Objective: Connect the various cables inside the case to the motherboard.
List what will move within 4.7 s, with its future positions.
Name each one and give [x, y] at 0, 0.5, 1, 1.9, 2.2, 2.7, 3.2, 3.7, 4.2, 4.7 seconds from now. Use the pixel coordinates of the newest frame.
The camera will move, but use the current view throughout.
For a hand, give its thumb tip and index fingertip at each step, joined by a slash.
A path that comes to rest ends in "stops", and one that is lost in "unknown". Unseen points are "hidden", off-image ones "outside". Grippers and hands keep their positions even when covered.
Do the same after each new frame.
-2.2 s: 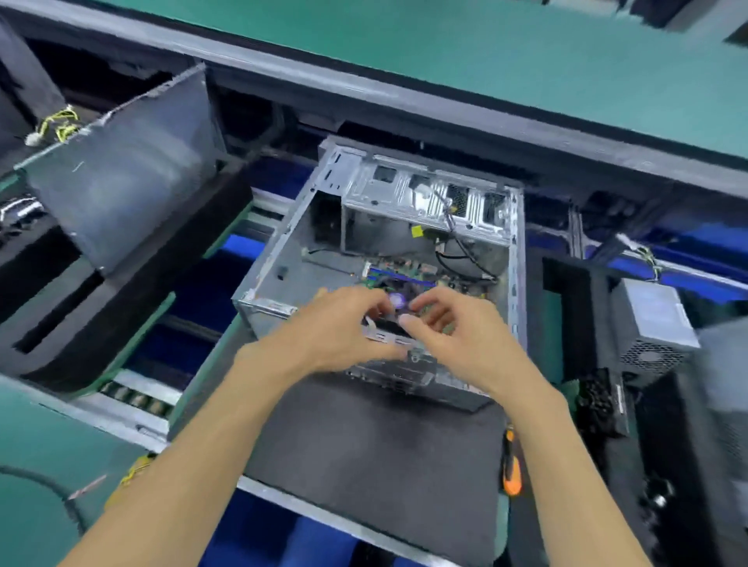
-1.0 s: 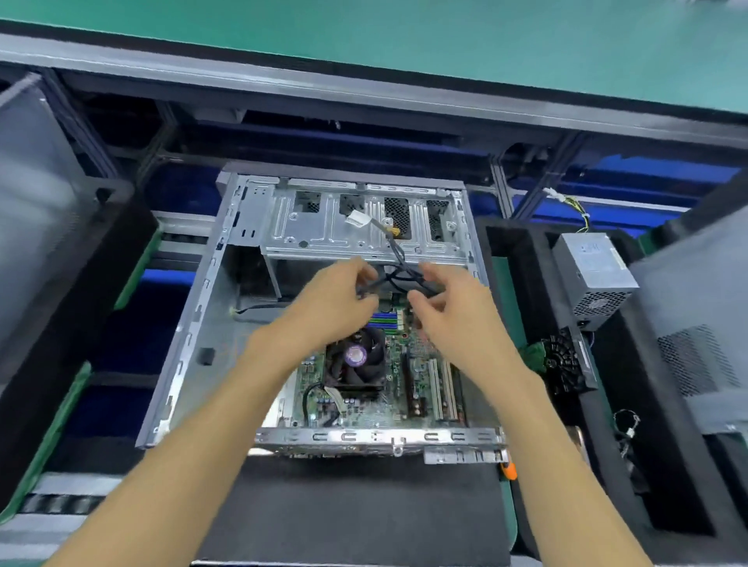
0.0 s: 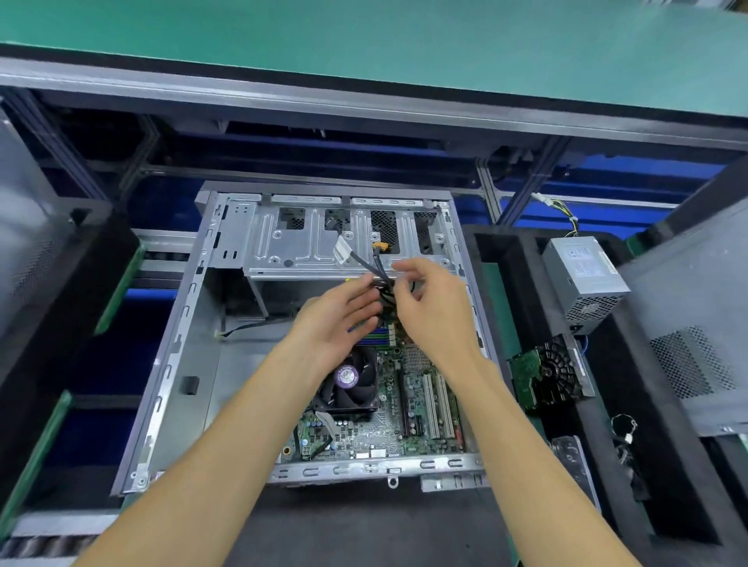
black cable bundle with colored connectors: [386, 283] [391, 264] [388, 267] [423, 269] [404, 285] [390, 272] [395, 279] [417, 299] [377, 347] [393, 370]
left hand: [373, 277]/[376, 287] [381, 268]/[382, 275] [378, 256]/[392, 260] [438, 256]/[434, 260] [400, 249]/[400, 266] [369, 246]/[372, 252] [399, 288]/[398, 297] [447, 249]/[435, 276] [388, 224]/[393, 240] [312, 202]/[336, 196]
right hand: [399, 275]/[392, 269] [402, 239]/[418, 270] [392, 258]/[399, 275] [394, 292]/[390, 285] [387, 316]/[395, 298] [405, 277]/[401, 288] [401, 264]/[397, 273] [388, 305]/[373, 315] [397, 283]/[354, 310] [403, 396]/[391, 382]

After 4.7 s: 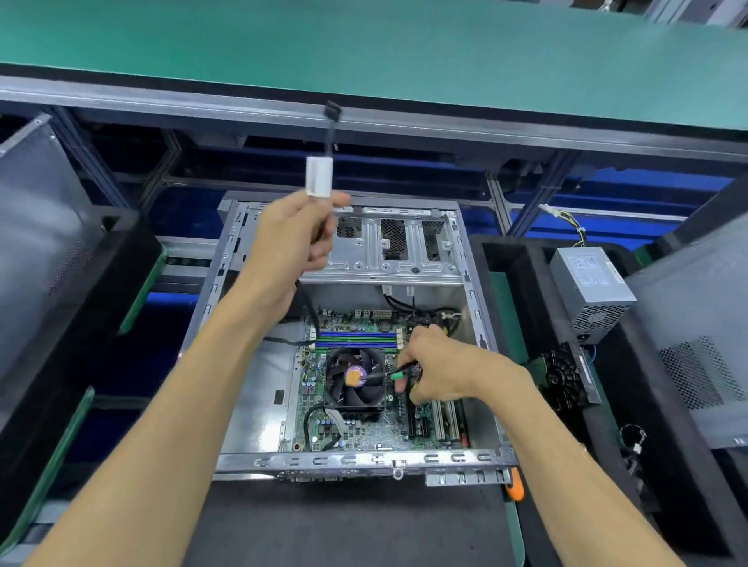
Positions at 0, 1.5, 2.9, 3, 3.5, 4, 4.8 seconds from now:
black cable bundle with colored connectors: [400, 368] [370, 340] [376, 355] [375, 356] [391, 371] [379, 359] [393, 351]
left hand: [327, 210]/[348, 204] [359, 295]/[357, 321] [340, 319]/[357, 324] [367, 315]/[373, 333] [426, 352]/[406, 376] [398, 355]/[376, 369] [387, 335]/[392, 339]
right hand: [409, 396]/[398, 383] [363, 350]/[363, 354] [390, 363]/[377, 343] [398, 358]/[381, 348] [412, 351]/[405, 330] [403, 346]/[429, 308] [392, 327]/[389, 343]

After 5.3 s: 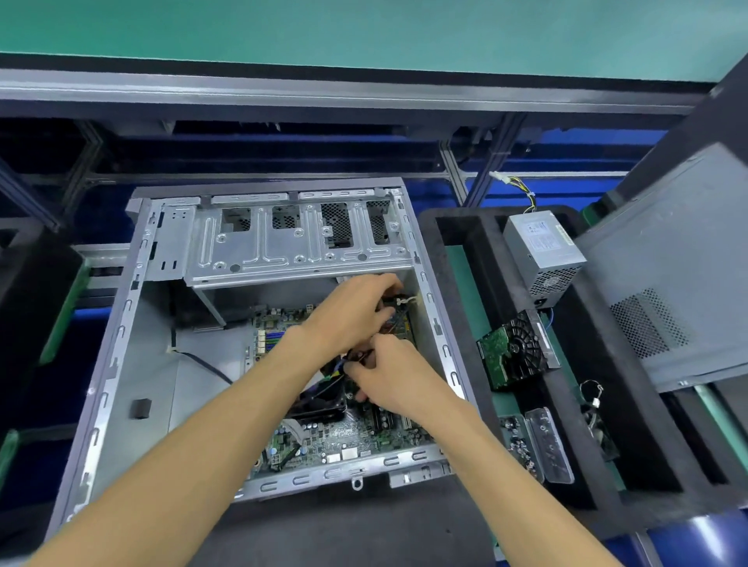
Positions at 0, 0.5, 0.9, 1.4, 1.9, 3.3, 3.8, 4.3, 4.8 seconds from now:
black cable bundle with colored connectors: [348, 357] [354, 356] [353, 351] [350, 351] [332, 356] [313, 406] [318, 402] [317, 416] [312, 414]
left hand: [392, 309]/[401, 287] [402, 299]/[401, 308] [401, 306]/[399, 309] [390, 301]/[387, 306] [328, 286]/[350, 292] [348, 305]/[367, 305] [380, 311]/[387, 309] [385, 289]/[394, 298] [392, 303]/[393, 304]
right hand: [347, 362]/[358, 361] [345, 360]/[350, 353] [343, 357]/[348, 350] [337, 357]/[339, 356] [338, 346]/[322, 336] [282, 408]/[289, 408] [296, 419]/[314, 427] [430, 269]/[429, 244] [432, 271]/[420, 249]

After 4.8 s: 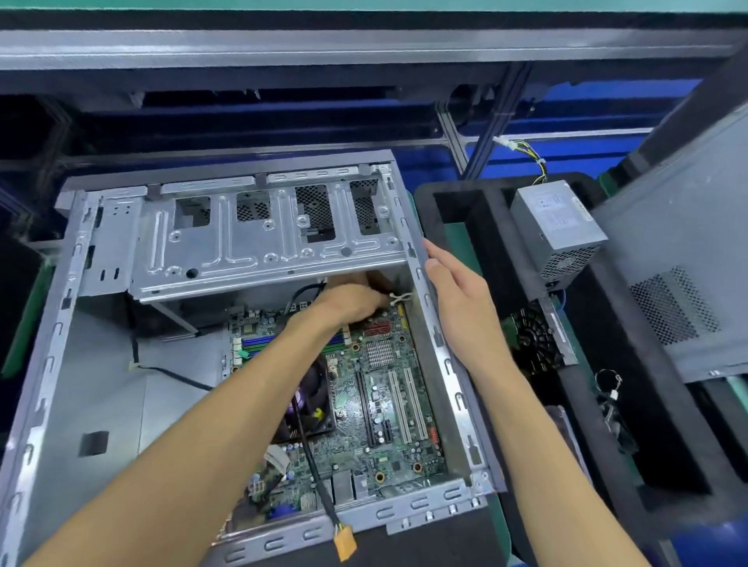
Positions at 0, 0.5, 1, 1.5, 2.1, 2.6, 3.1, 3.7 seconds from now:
left hand: [386, 298]/[387, 297] [393, 300]/[404, 295] [390, 292]/[391, 283] [385, 289]/[388, 286] [393, 289]/[394, 280] [391, 292]/[391, 281] [399, 295]/[385, 286] [397, 290]/[394, 279]

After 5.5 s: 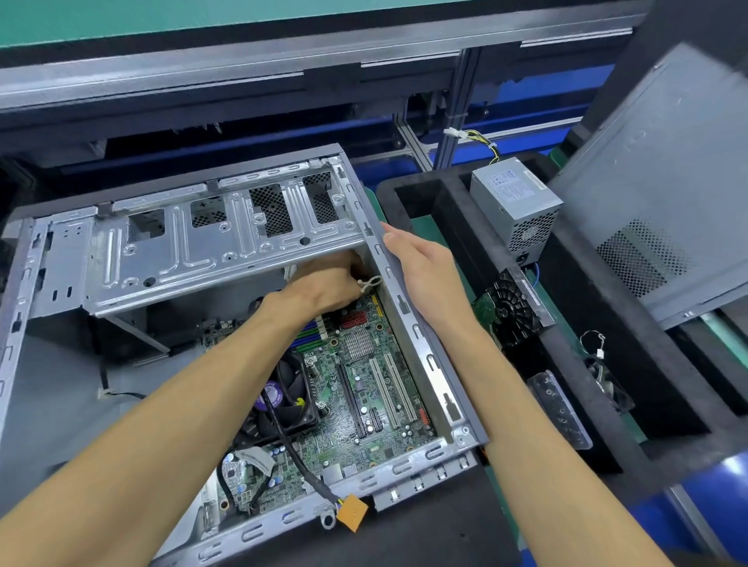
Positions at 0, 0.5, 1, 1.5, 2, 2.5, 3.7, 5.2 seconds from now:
left hand: [361, 280]/[362, 277] [360, 283]/[358, 284] [355, 283]/[359, 288] [353, 280]/[347, 280] [361, 277]/[352, 278] [369, 272]/[367, 269] [360, 284]/[367, 285] [356, 283]/[361, 280]

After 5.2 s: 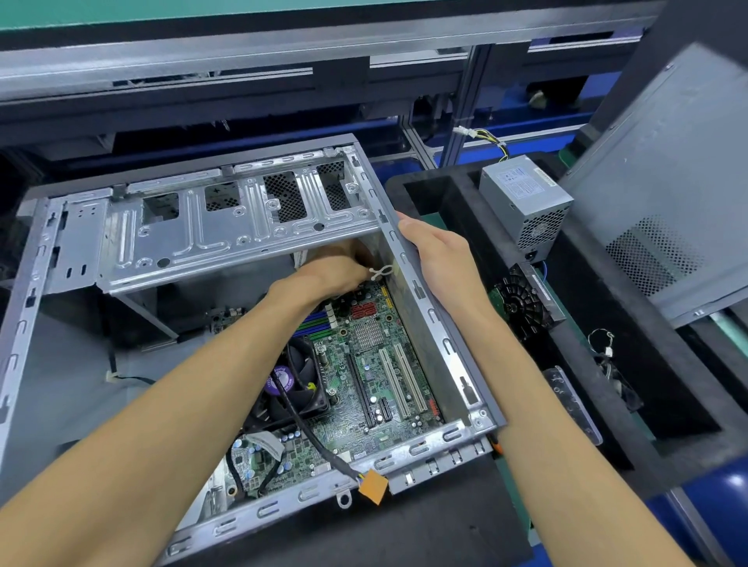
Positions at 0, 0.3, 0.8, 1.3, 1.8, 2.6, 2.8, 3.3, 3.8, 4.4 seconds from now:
left hand: [367, 274]/[371, 272] [375, 275]/[372, 274] [367, 267]/[370, 270] [367, 266]/[366, 268] [364, 268]/[364, 279] [363, 267]/[361, 285] [367, 267]/[366, 271] [365, 268]/[365, 275] [373, 275]/[377, 275] [375, 283]/[366, 280]

